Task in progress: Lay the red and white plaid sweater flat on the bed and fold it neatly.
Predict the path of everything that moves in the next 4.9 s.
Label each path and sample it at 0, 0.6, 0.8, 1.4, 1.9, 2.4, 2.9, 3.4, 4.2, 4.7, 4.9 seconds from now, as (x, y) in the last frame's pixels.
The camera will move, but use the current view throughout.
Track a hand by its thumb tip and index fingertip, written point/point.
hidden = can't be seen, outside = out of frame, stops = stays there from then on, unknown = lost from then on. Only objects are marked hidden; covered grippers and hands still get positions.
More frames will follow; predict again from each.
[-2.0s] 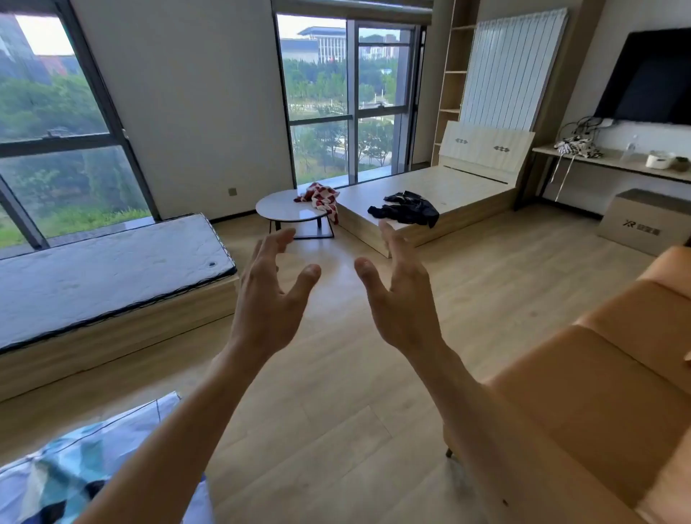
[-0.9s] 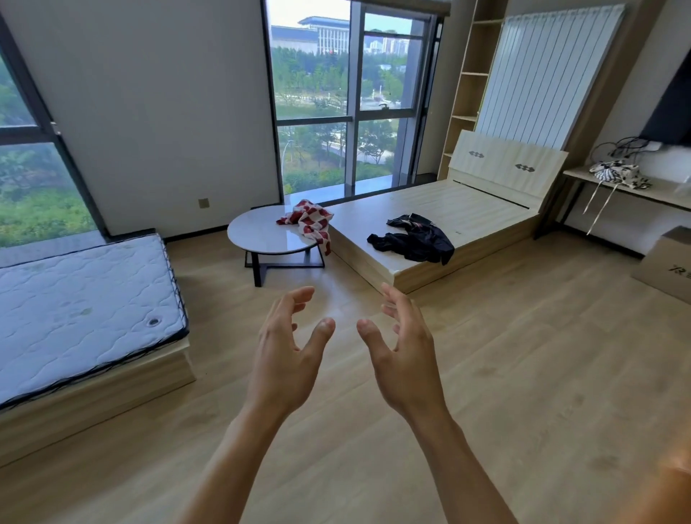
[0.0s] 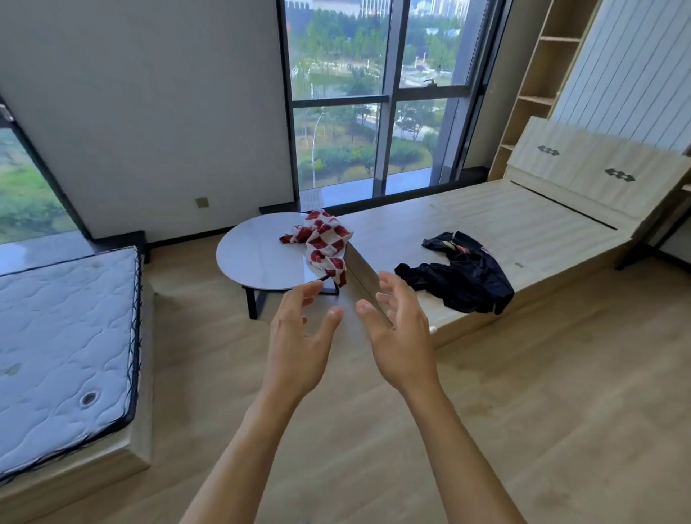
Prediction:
red and white plaid sweater: (324, 241) (324, 241) (324, 241) (324, 241) (324, 241) (324, 241) (321, 242) (315, 225) (288, 159) (289, 123) (291, 116)
left hand: (336, 305)/(323, 279) (347, 190)/(342, 183) (353, 182)/(347, 177) (334, 166)/(330, 162) (319, 178)/(316, 176) (313, 214)/(313, 210) (311, 226)/(309, 225) (312, 215)/(308, 205) (295, 133)/(296, 125) (276, 81)/(277, 80) (282, 66)/(280, 71)
right hand: (361, 298)/(378, 267) (353, 187)/(363, 178) (356, 178)/(364, 171) (334, 162)/(336, 161) (321, 173)/(323, 173) (317, 216)/(329, 211) (316, 238)/(325, 232) (320, 205)/(312, 201) (302, 140)/(298, 128) (294, 82)/(296, 86) (300, 67)/(299, 76)

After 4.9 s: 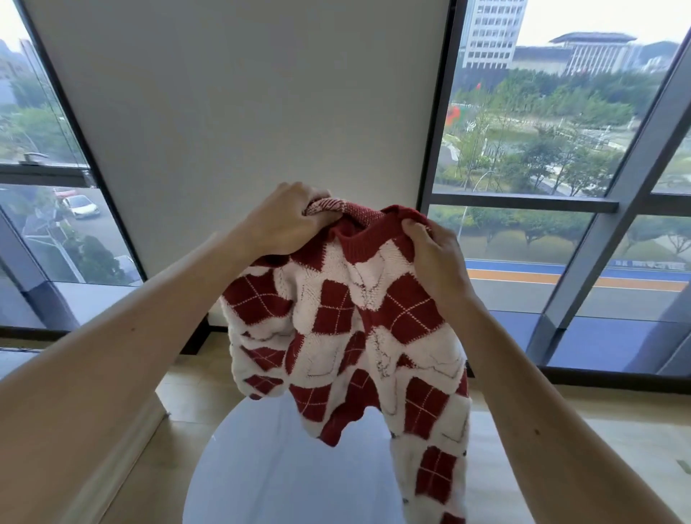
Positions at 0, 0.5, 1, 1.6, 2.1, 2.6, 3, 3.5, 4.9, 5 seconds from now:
red and white plaid sweater: (351, 324) (331, 320) (344, 319) (354, 303) (363, 286) (365, 334) (378, 358) (331, 320) (415, 382) (439, 398)
left hand: (341, 213)/(333, 228) (331, 238)/(316, 221) (322, 211)/(316, 209) (281, 195)/(295, 198) (307, 147)/(303, 171) (435, 182)/(425, 183) (436, 196)/(408, 203) (346, 135)/(332, 163) (413, 243)/(419, 250) (431, 238)/(443, 250)
right hand: (404, 219)/(394, 240) (426, 205)/(408, 219) (420, 219)/(417, 224) (492, 207)/(478, 192) (490, 161)/(471, 151) (416, 164)/(423, 142) (419, 226)/(436, 233) (404, 257)/(393, 274) (544, 290)/(569, 302) (585, 305)/(605, 318)

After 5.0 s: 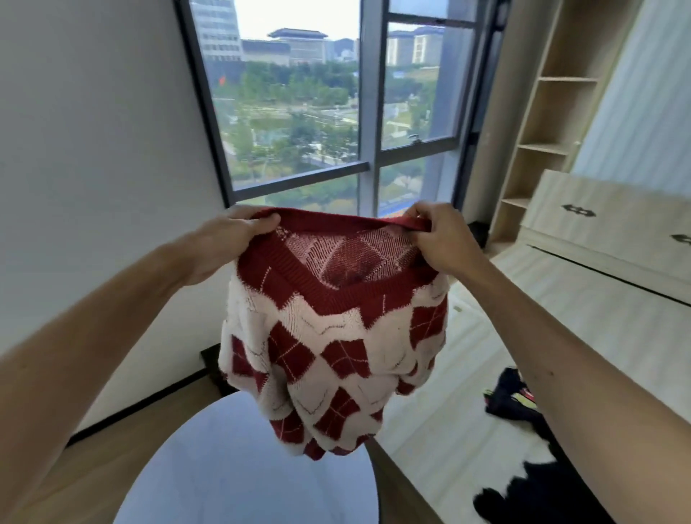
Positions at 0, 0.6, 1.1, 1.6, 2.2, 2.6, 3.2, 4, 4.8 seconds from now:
red and white plaid sweater: (335, 337) outside outside outside outside outside outside (588, 353) (568, 349)
left hand: (279, 223)/(290, 229) (675, 234)/(645, 254) outside outside outside outside (678, 297)/(681, 299) (587, 344)/(565, 339) (581, 339)/(560, 334)
right hand: (386, 230)/(397, 233) outside outside outside outside outside outside (584, 341)/(569, 332) (576, 308)/(563, 298)

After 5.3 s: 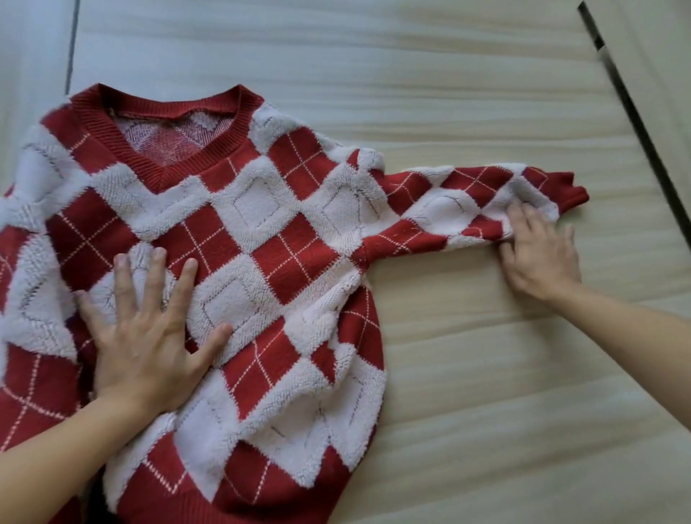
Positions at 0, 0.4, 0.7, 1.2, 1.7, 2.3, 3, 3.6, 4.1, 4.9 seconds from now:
red and white plaid sweater: (221, 297) (209, 324) (209, 324) (184, 333) (159, 409) (230, 421) (233, 381) (129, 398) (218, 376) (212, 404)
left hand: (229, 319)/(186, 260) (231, 318)/(186, 255) (219, 356)/(190, 285) outside/(92, 487) outside (29, 464)/(33, 444) (48, 441)/(70, 423) outside outside outside
right hand: (505, 246)/(516, 213) (278, 319)/(283, 267) (261, 378)/(278, 323) (343, 501)/(323, 469) (447, 514)/(429, 495) (177, 406)/(211, 332) (184, 403)/(230, 330) (187, 402)/(227, 332) (187, 399)/(225, 331) outside

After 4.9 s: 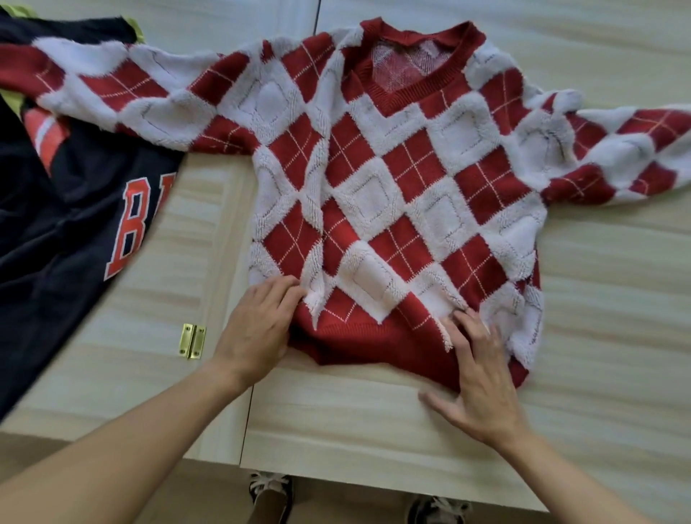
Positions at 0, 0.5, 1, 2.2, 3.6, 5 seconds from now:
red and white plaid sweater: (399, 211) (395, 205) (392, 261) (380, 246) (505, 200) (384, 203)
left hand: (279, 332)/(299, 295) (239, 334)/(255, 294) (249, 377)/(239, 357) (463, 185)/(462, 153) (596, 223)/(572, 170) (132, 99)/(97, 90)
right hand: (420, 391)/(441, 321) (497, 361)/(488, 356) (490, 425)/(532, 422) (621, 131)/(621, 126) outside (219, 139)/(227, 96)

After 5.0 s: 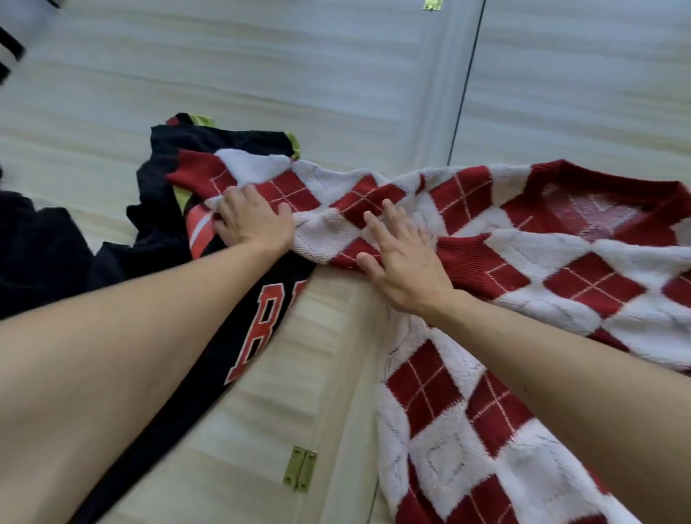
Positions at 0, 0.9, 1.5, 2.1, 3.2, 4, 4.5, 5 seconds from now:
red and white plaid sweater: (551, 351) (571, 361) (549, 355) (589, 381) (539, 373) (616, 351) (593, 375) (603, 380)
left hand: (281, 205)/(251, 194) (223, 159)/(214, 174) (271, 188)/(241, 186) (523, 171)/(534, 129) (525, 254)/(496, 164) (487, 327)/(508, 322) (510, 305)/(485, 250) (513, 301)/(446, 232)
right hand: (362, 253)/(372, 210) (422, 270)/(440, 227) (413, 291)/(435, 234) (614, 115)/(513, 143) (649, 290)/outside outside (686, 354)/outside (686, 365)/outside

